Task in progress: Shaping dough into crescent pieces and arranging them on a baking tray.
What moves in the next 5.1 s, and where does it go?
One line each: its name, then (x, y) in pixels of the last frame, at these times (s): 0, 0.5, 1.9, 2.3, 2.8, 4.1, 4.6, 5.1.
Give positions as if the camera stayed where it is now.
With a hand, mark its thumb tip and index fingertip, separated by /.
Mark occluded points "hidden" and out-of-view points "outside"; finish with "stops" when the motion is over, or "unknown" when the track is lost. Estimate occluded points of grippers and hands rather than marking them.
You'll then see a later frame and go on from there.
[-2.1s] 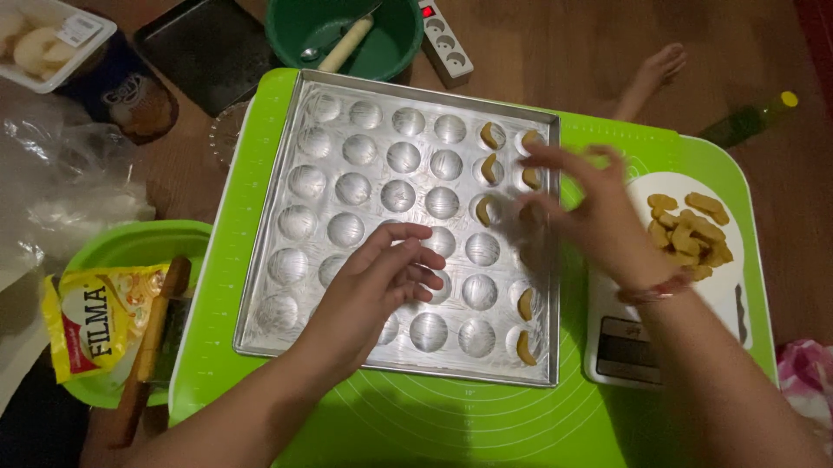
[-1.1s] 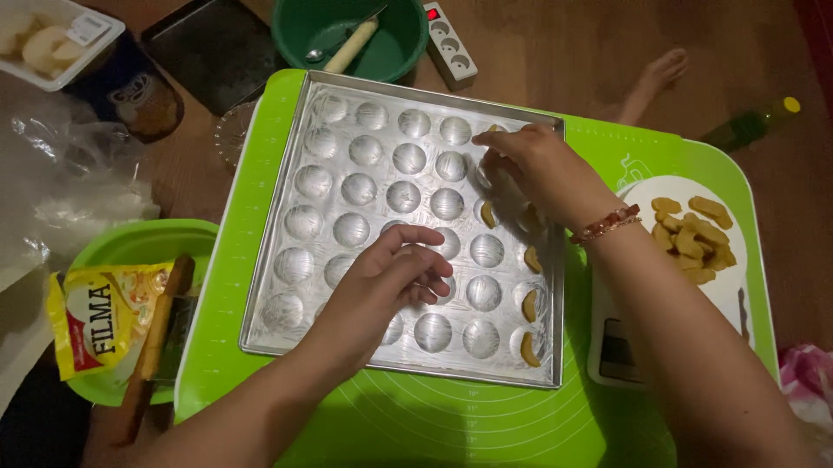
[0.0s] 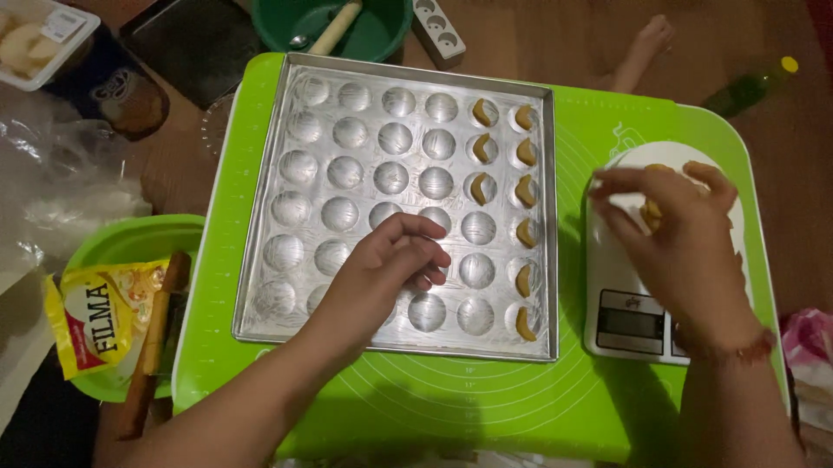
small tan dough piece: hidden hidden hidden hidden hidden hidden (702, 168) (437, 237)
left hand: (426, 246)/(441, 238) (445, 266)/(446, 254) (458, 293)/(467, 277) (460, 294)/(471, 277) (463, 294)/(473, 276) (462, 293)/(471, 278) (463, 295)/(473, 279) (425, 241)/(442, 232)
right hand: (601, 211)/(599, 184) (664, 324)/(676, 308) (503, 279)/(515, 265) (506, 278)/(516, 262) (514, 275)/(511, 255) (697, 201)/(695, 195) (717, 187)/(724, 186) (450, 247)/(439, 226)

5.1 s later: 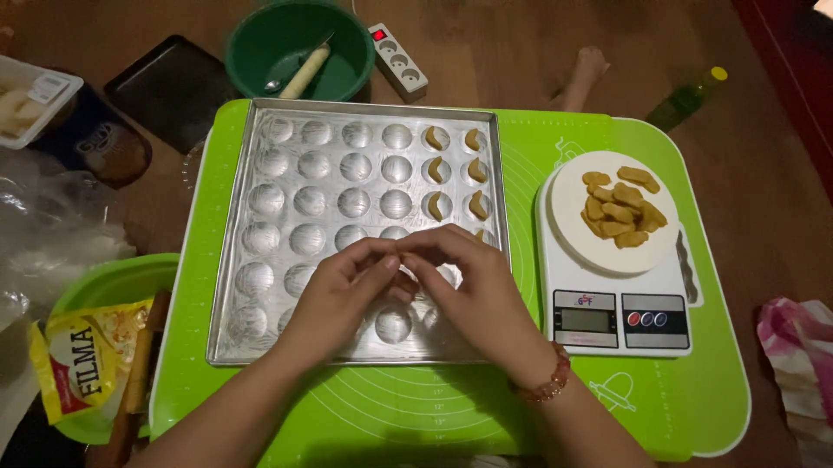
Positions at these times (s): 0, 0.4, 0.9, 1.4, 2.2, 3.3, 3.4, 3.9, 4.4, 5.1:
small tan dough piece: (401, 257) (404, 254) (406, 257) (414, 266) (412, 271) hidden hidden hidden (424, 293) (410, 267)
left hand: (392, 262)/(409, 253) (397, 267)/(409, 258) (402, 278)/(407, 263) (405, 281)/(415, 267) (402, 275)/(415, 277) (395, 276)/(412, 283) (398, 278)/(415, 283) (406, 282)/(425, 278) (412, 297)/(434, 286) (400, 270)/(423, 270)
right hand: (410, 265)/(398, 247) (534, 222)/(525, 200) (632, 202)/(636, 198) (444, 314)/(431, 261) (413, 292)/(406, 246) (402, 283)/(412, 225) (403, 288)/(417, 222) (409, 286)/(417, 213) (395, 305)/(400, 214) (406, 272)/(434, 200)

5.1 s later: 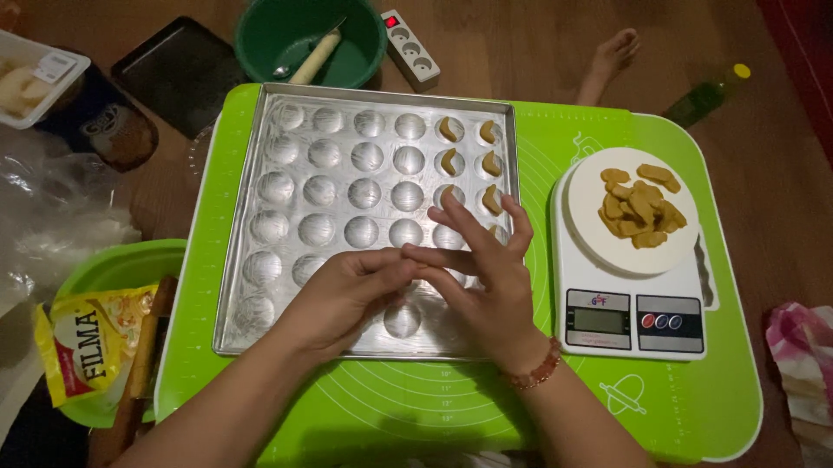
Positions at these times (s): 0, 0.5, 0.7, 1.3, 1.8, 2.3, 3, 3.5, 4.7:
right hand: (415, 270)/(448, 198) (416, 276)/(439, 204) (415, 278)/(437, 208) (416, 273)/(449, 208) (416, 277)/(445, 205) (409, 277)/(425, 212) (412, 276)/(424, 219) (412, 281)/(431, 224) (418, 273)/(448, 210)

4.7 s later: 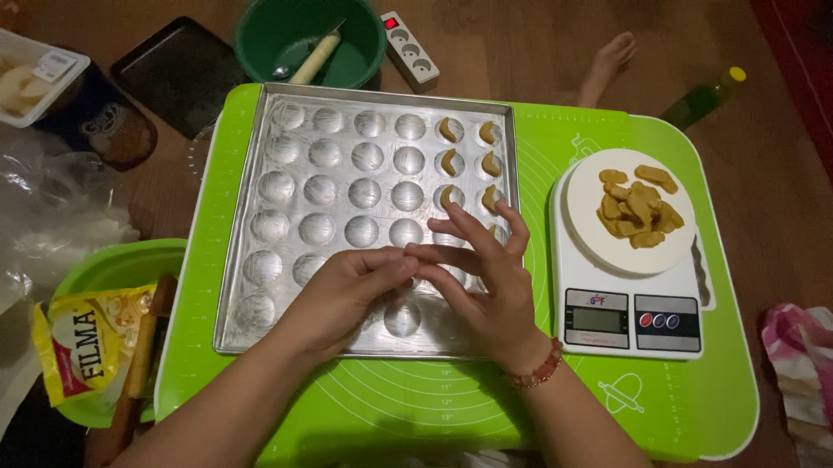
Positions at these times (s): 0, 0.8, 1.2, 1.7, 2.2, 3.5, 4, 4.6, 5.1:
small tan dough piece: (422, 263) (428, 265) (432, 264) (429, 269) (426, 263) (417, 261) (419, 272) (421, 286) hidden
left hand: (407, 264)/(428, 272) (410, 264)/(432, 270) (410, 264)/(435, 273) (413, 264)/(433, 280) (373, 231)/(437, 260) (394, 250)/(416, 261) (390, 242)/(418, 250) (425, 307)/(437, 298) (425, 288)/(440, 292)
right hand: (421, 272)/(452, 208) (419, 272)/(446, 206) (415, 283)/(452, 206) (419, 277)/(442, 209) (425, 270)/(459, 198) (429, 276)/(461, 201) (401, 325)/(436, 218) (429, 299)/(444, 231) (427, 285)/(457, 221)

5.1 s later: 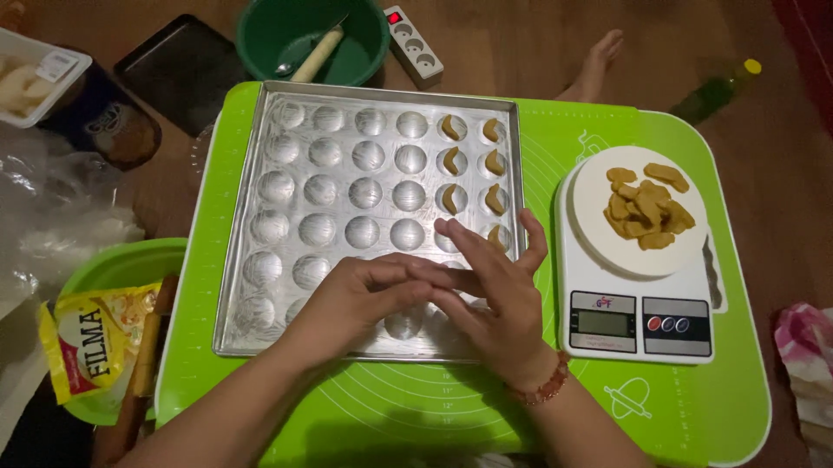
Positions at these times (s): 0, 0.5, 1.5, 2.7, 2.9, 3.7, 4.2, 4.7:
left hand: (423, 291)/(439, 294) (417, 278)/(436, 274) (416, 281)/(445, 273) (416, 282)/(438, 278) (421, 290)/(437, 281) (413, 280)/(424, 280) (360, 229)/(418, 257) (361, 229)/(430, 268)
right hand: (426, 289)/(455, 223) (420, 279)/(472, 213) (418, 282)/(450, 238) (420, 281)/(480, 220) (415, 287)/(473, 233) (414, 281)/(459, 240) (415, 284)/(475, 213) (424, 283)/(468, 218)

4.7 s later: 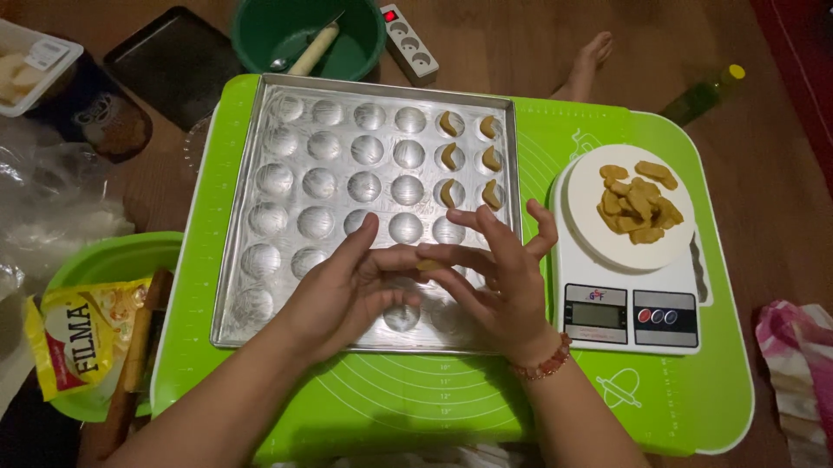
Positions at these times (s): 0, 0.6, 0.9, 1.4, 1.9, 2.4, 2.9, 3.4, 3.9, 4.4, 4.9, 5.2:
small tan dough piece: (431, 265) (439, 256) (444, 253) (448, 256) (438, 256) (439, 256) (443, 275) (438, 262) hidden hidden hidden hidden
left hand: (368, 220)/(435, 260) (371, 226)/(419, 250) (374, 226)/(421, 248) (391, 232)/(438, 253) (425, 267)/(433, 261) (424, 262)/(435, 263) (428, 283)/(438, 277) (424, 271)/(432, 271) (407, 244)/(421, 230) (405, 245)/(416, 234) (403, 248)/(415, 240) (403, 247)/(416, 243)
right hand: (429, 275)/(478, 208) (436, 267)/(482, 196) (440, 269)/(491, 196) (448, 271)/(515, 199) (436, 270)/(489, 208) (442, 268)/(490, 197) (431, 283)/(470, 202) (437, 276)/(477, 198) (466, 239)/(492, 157) (453, 237)/(425, 191) (445, 241)/(452, 183) (449, 238)/(448, 191)

